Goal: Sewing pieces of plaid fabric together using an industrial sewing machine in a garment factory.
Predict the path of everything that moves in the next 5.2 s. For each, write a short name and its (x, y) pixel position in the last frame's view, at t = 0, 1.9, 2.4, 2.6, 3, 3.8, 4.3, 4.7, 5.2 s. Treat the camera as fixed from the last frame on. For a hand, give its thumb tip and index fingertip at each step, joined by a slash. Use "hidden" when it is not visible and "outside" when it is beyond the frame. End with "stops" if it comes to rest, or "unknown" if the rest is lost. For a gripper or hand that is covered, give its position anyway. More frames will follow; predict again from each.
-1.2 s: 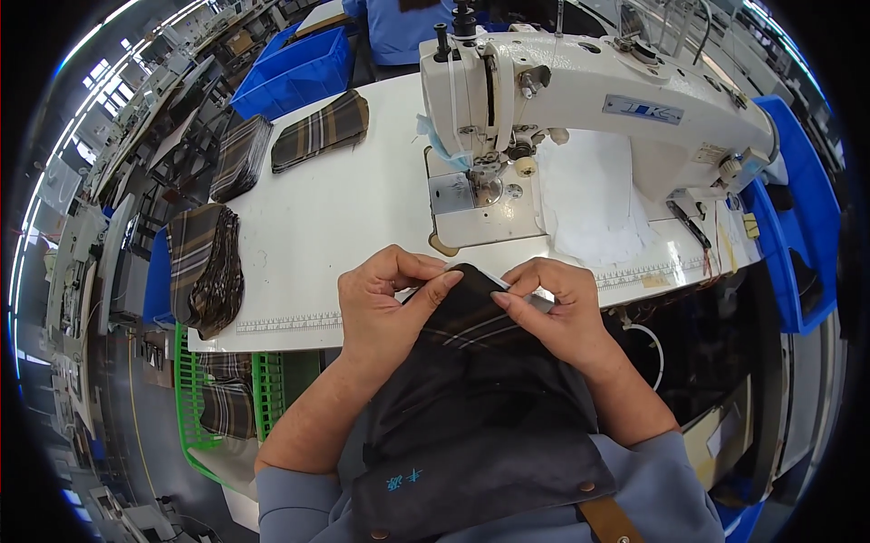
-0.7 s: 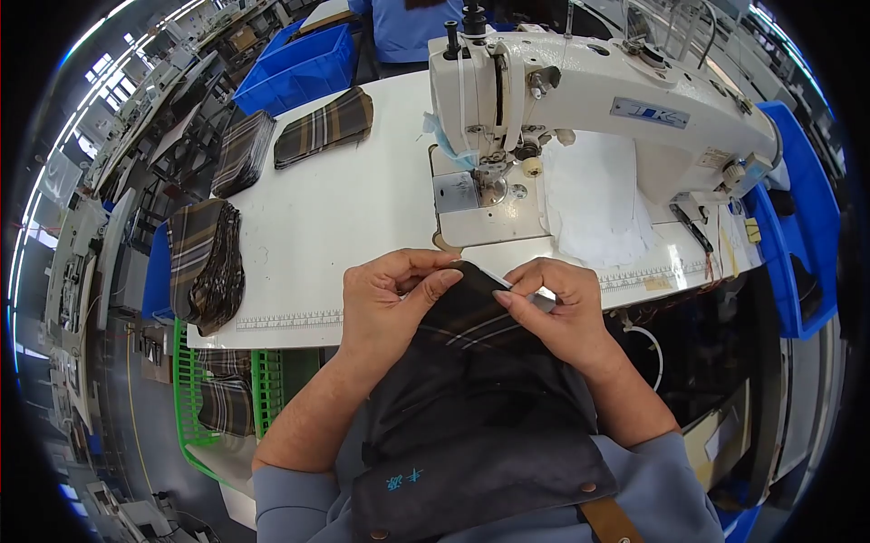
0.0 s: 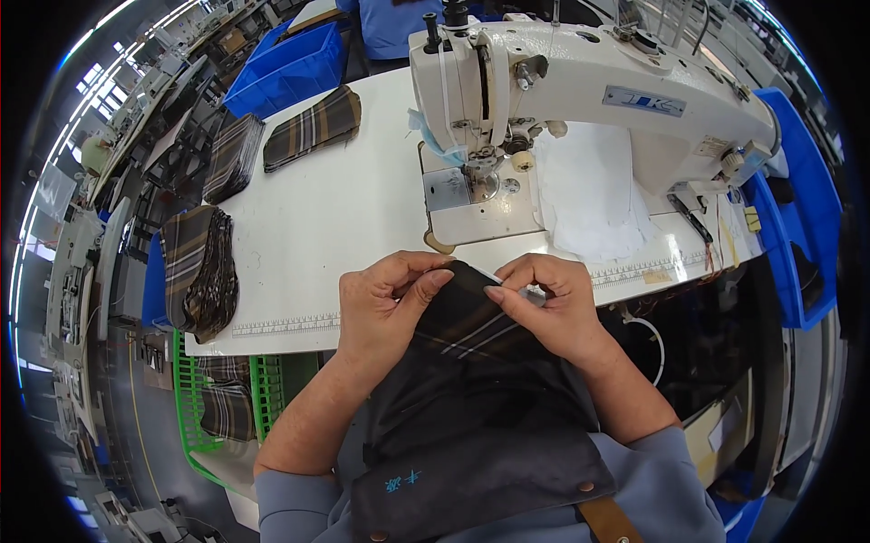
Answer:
brown plaid fabric panel: (465, 315) (443, 264) (436, 234) (440, 233) (440, 235) (441, 236) (439, 234) stops
left hand: (443, 271)/(442, 262) (456, 184)/(449, 161) (461, 297)/(462, 275) (462, 286)/(464, 280) (471, 307)/(476, 300) (469, 310)/(481, 293) (465, 300)/(475, 278) (446, 300)/(464, 283) (470, 307)/(480, 290)
right hand: (491, 296)/(506, 299) (493, 226)/(481, 214) (503, 308)/(500, 270) (502, 330)/(501, 296) (500, 337)/(496, 306) (512, 322)/(512, 300) (503, 292)/(501, 283) (504, 302)/(499, 291) (510, 303)/(502, 288)

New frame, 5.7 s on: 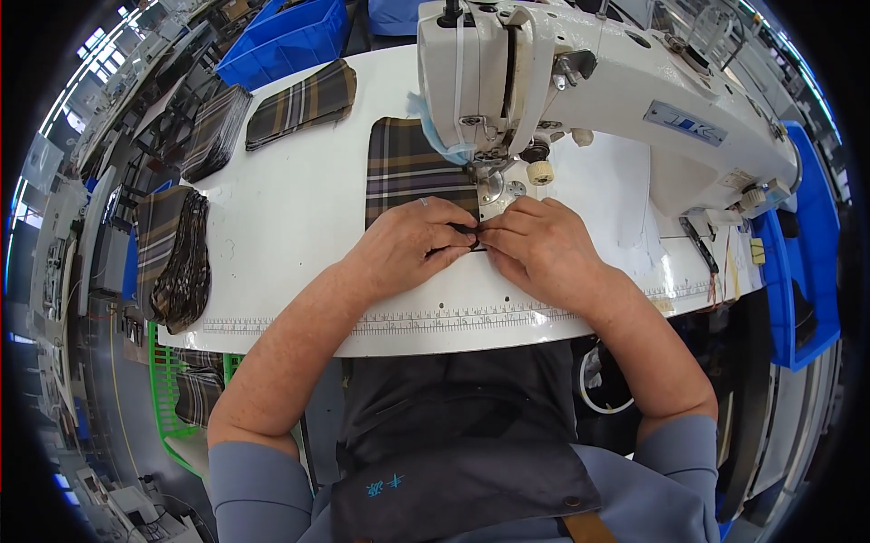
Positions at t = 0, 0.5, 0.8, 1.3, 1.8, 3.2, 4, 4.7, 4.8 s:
brown plaid fabric panel: (419, 179) (406, 144) (383, 173) (390, 208) (390, 181) (427, 226) (408, 150) (377, 194) (381, 211)
left hand: (462, 251)/(466, 242) (456, 206)/(462, 195) (455, 200)/(461, 188) (460, 239)/(465, 205) (457, 229)/(468, 217) (459, 314)/(477, 279) (453, 212)/(461, 203) (463, 212)/(467, 194) (464, 221)/(467, 198)
right hand: (500, 253)/(492, 244) (494, 219)/(484, 197) (490, 222)/(483, 197) (495, 224)/(486, 202) (494, 224)/(485, 203) (483, 238)/(483, 199) (489, 227)/(483, 198) stops

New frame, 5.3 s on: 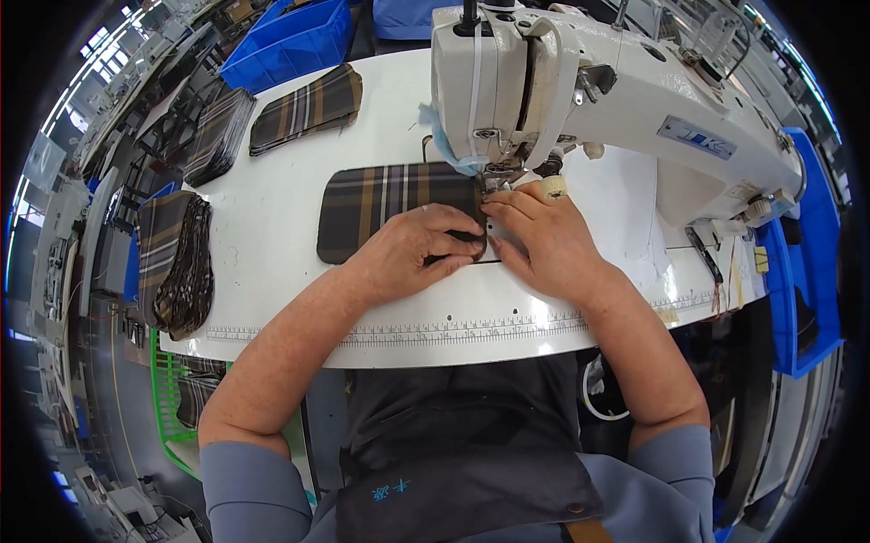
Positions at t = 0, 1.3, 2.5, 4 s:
brown plaid fabric panel: (400, 210) (421, 238) (358, 285) (301, 114)
left hand: (463, 268)/(477, 249) (479, 216)/(464, 178) (363, 360)/(373, 309) (405, 259)/(403, 204)
right hand: (501, 240)/(492, 211) (503, 240)/(495, 210) (416, 278)/(400, 232) (413, 268)/(410, 234)

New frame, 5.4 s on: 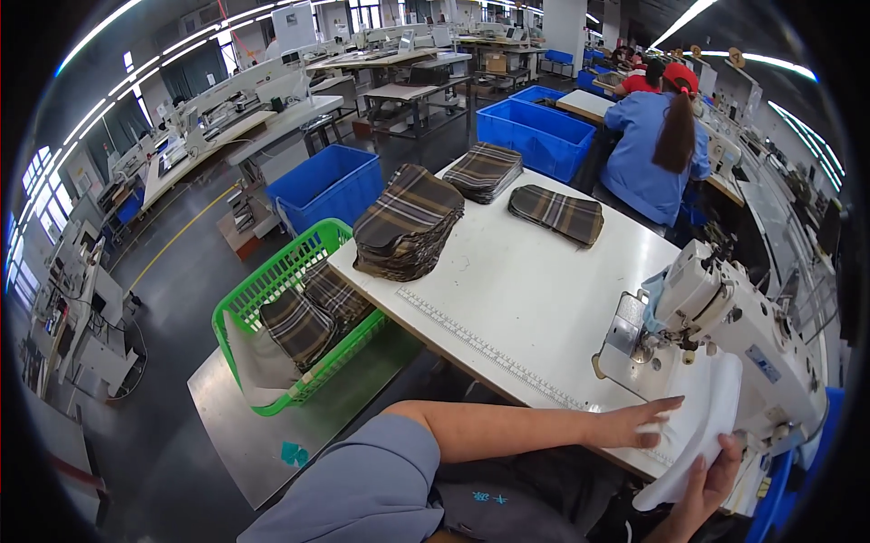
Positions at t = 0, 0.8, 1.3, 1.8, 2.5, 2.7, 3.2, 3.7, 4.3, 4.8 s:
brown plaid fabric panel: (406, 210) (406, 210) (418, 206) (418, 207) (456, 210) (562, 334) (585, 421) (577, 419) (591, 412) (594, 410)
white lining fabric piece: (701, 432) (601, 403) (596, 407) (599, 405) (599, 408) (596, 405) (606, 403) (618, 401) (627, 401) hidden
left hand: (650, 443)/(677, 400) (439, 238)/(437, 232) (403, 248)/(401, 236) (388, 245)/(394, 237) (454, 241)/(460, 232) (556, 384)/(568, 379) (596, 416)/(613, 377) (603, 380)/(601, 369) stops
right hand: (703, 458)/(723, 436) (625, 404)/(629, 393) (625, 408)/(628, 398) (624, 408)/(631, 396) (626, 411)/(632, 395) (619, 397)/(613, 385) (601, 404)/(603, 402) (589, 419)/(597, 419) (611, 418)/(615, 421) (612, 416)/(614, 420)

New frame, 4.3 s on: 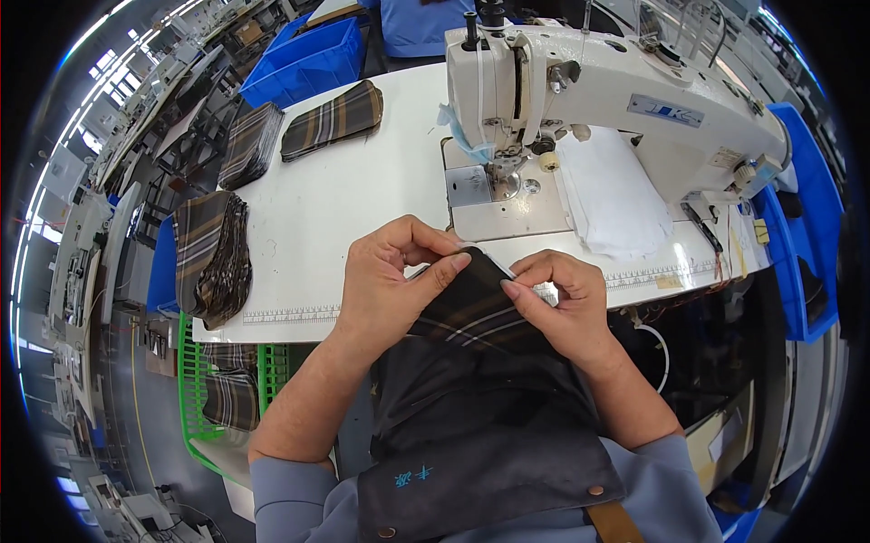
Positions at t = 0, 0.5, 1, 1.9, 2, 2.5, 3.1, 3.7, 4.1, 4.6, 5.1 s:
brown plaid fabric panel: (469, 307) (471, 302) (467, 300) (451, 266) (452, 264) (457, 258) (459, 256) (460, 222) stops
white lining fabric piece: (500, 269) hidden hidden (497, 318) (499, 316) (507, 310) (509, 301) (503, 284) (497, 286) hidden hidden
left hand: (463, 263)/(450, 252) (462, 259)/(448, 250) (455, 248)/(448, 246) (485, 199)/(476, 192) (486, 196)/(478, 189) (480, 187)/(473, 172) (481, 182)/(470, 161) (494, 291)/(489, 254) (478, 283)/(486, 272) (482, 301)/(499, 287) (490, 295)/(495, 285)
right hand: (507, 290)/(515, 289) (507, 286)/(515, 288) (500, 287)/(509, 287) (507, 247)/(489, 237) (509, 242)/(492, 233) (512, 234)/(495, 223) (513, 227)/(498, 216) (512, 228)/(502, 209) (519, 311)/(516, 292) (518, 311)/(524, 307) (522, 296)/(525, 282)

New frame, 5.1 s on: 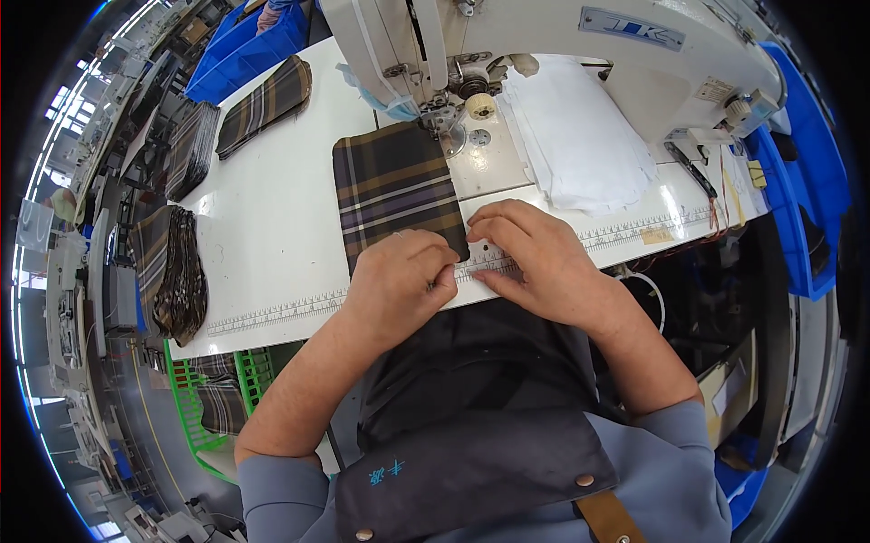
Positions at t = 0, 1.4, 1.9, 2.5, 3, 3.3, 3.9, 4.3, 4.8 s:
brown plaid fabric panel: (398, 197) (393, 179) (374, 131) (346, 171) (356, 184) (360, 172) (345, 148) (382, 204) (402, 216)
left hand: (446, 269)/(450, 258) (445, 251)/(450, 236) (433, 185)/(438, 175) (429, 164)/(433, 148) (435, 199)/(434, 162) (427, 211)/(441, 187) (425, 168)/(430, 156) (435, 172)/(434, 151) (461, 216)/(434, 151)
right hand: (482, 268)/(483, 251) (482, 243)/(475, 232) (469, 178)/(462, 169) (467, 172)/(452, 152) (469, 178)/(453, 161) (470, 178)/(454, 161) (466, 175)/(451, 154) (466, 174)/(452, 152) (461, 182)/(453, 152)

